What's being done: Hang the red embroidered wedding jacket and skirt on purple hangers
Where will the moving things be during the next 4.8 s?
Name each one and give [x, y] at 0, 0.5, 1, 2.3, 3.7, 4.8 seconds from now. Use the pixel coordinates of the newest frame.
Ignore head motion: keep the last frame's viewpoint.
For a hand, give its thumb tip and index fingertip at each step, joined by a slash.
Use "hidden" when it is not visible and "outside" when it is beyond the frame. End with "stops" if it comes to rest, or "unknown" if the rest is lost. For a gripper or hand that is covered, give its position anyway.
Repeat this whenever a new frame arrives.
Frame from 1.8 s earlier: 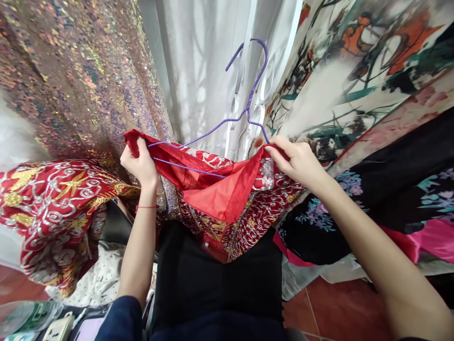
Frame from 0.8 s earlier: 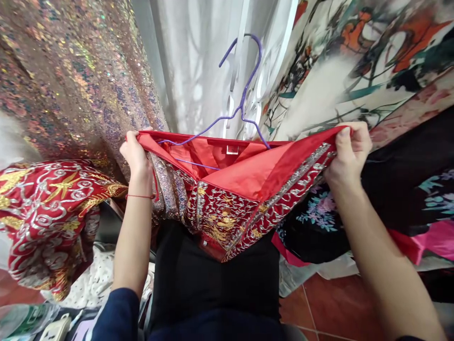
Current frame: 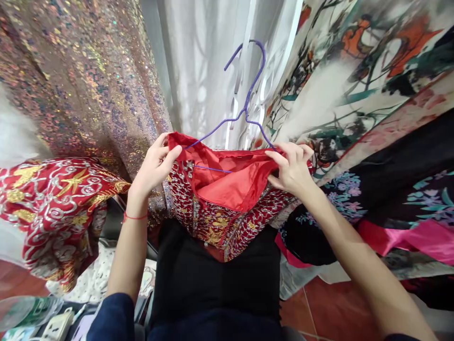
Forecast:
red embroidered skirt: [226, 204] [231, 200] [224, 199] [230, 198] [231, 196] [232, 194]
left hand: [180, 150]/[189, 150] [189, 150]/[186, 149] [187, 153]/[185, 153] [188, 90]/[187, 95] [202, 199]/[198, 201] [203, 195]/[199, 197]
right hand: [266, 170]/[263, 154] [226, 158]/[218, 161] [203, 148]/[196, 135] [198, 146]/[197, 139] [205, 135]/[202, 139] [208, 136]/[203, 142]

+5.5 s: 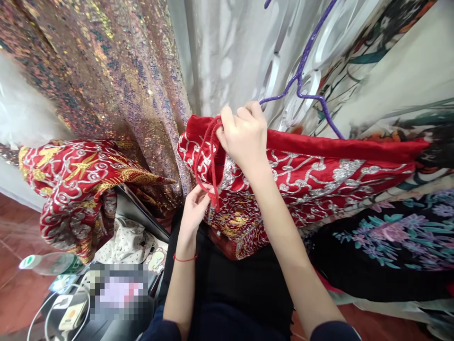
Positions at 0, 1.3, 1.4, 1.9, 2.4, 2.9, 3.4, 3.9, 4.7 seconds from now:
left hand: [217, 192]/[213, 191] [187, 171]/[196, 182] [191, 175]/[197, 185] [204, 187]/[199, 185] [212, 188]/[208, 191] [213, 195]/[213, 191] [202, 191]/[203, 193] [208, 196]/[208, 203] [182, 114]/[185, 127]
right hand: [224, 120]/[219, 126] [215, 118]/[209, 121] [205, 112]/[200, 117] [215, 79]/[212, 44] [208, 180]/[213, 178] [206, 167]/[204, 173] [198, 187]/[197, 197] [201, 178]/[196, 184] [399, 155]/[404, 171]

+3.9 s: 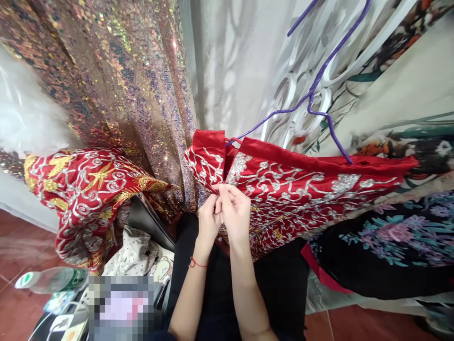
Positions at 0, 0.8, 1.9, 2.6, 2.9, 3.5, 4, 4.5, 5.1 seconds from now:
red embroidered skirt: [264, 197] [265, 200] [267, 205] [275, 202] [277, 198] [277, 198] [278, 199] [277, 198] [270, 197]
left hand: [221, 202]/[221, 209] [197, 123]/[198, 135] [206, 154]/[204, 167] [207, 161]/[206, 165] [219, 186]/[204, 176] [230, 194]/[226, 202] [228, 195]/[226, 205] unknown
right hand: [220, 184]/[212, 191] [409, 163]/[410, 176] [340, 178]/[337, 176] [235, 187]/[233, 195] [231, 189]/[231, 199] [237, 165]/[231, 175] [225, 129]/[224, 142] [218, 215]/[214, 217] [234, 231]/[235, 223]

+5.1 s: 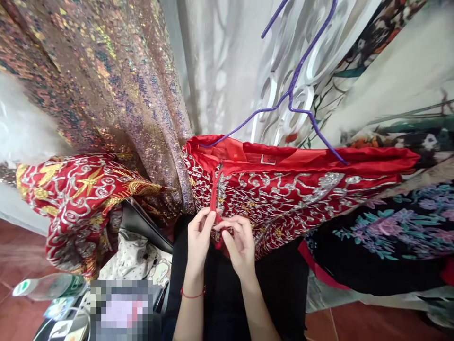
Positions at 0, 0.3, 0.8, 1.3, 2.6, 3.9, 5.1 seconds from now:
left hand: [214, 213]/[217, 213] [212, 215]/[215, 210] [210, 218]/[209, 210] [218, 227]/[219, 224] [216, 231]/[207, 213] [190, 176]/[190, 169] [219, 178]/[218, 172]
right hand: [225, 232]/[227, 224] [224, 223]/[227, 215] [218, 222]/[219, 212] unknown

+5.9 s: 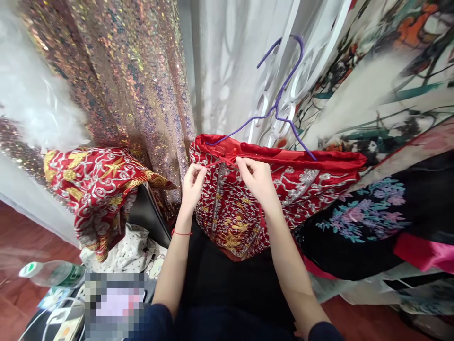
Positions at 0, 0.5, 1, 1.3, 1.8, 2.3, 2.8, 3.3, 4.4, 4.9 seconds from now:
red embroidered skirt: [248, 196] [254, 212] [259, 221] [257, 217] [257, 217] [252, 211] [251, 208] [254, 215] stops
left hand: [207, 169]/[205, 174] [210, 166]/[212, 166] [237, 170]/[228, 170] [236, 178]/[227, 176] [221, 169]/[218, 169] [203, 148]/[203, 150] [201, 148]/[201, 150] [210, 153]/[211, 152] [212, 167]/[210, 161] [210, 157]/[211, 163]
right hand: [237, 160]/[238, 177] [223, 173]/[225, 173] [230, 159]/[224, 158] [229, 168]/[221, 166] [221, 164]/[217, 164] [247, 153]/[243, 154] [264, 156]/[258, 156] [225, 152]/[221, 143] [233, 165]/[228, 154] [233, 165]/[228, 159]

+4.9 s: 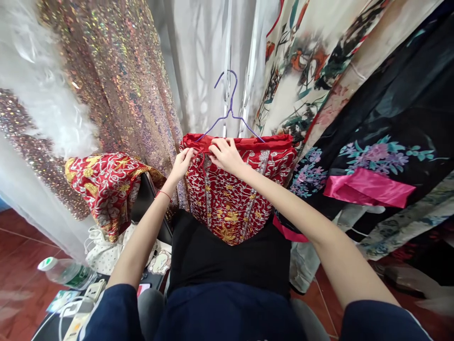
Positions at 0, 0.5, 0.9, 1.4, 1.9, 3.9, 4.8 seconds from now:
red and gold embroidered jacket: [106, 188] [106, 188] [106, 188] [106, 188] [106, 188] [163, 183] [170, 185]
left hand: [194, 148]/[197, 156] [193, 143]/[193, 152] [190, 138]/[187, 135] [187, 142]/[190, 141] [186, 140]/[187, 149] [147, 150]/[143, 146] [172, 122]/[166, 133]
right hand: [212, 154]/[209, 151] [216, 146]/[212, 148] [233, 144]/[227, 140] [263, 143]/[260, 144] [255, 135]/[254, 141] unknown

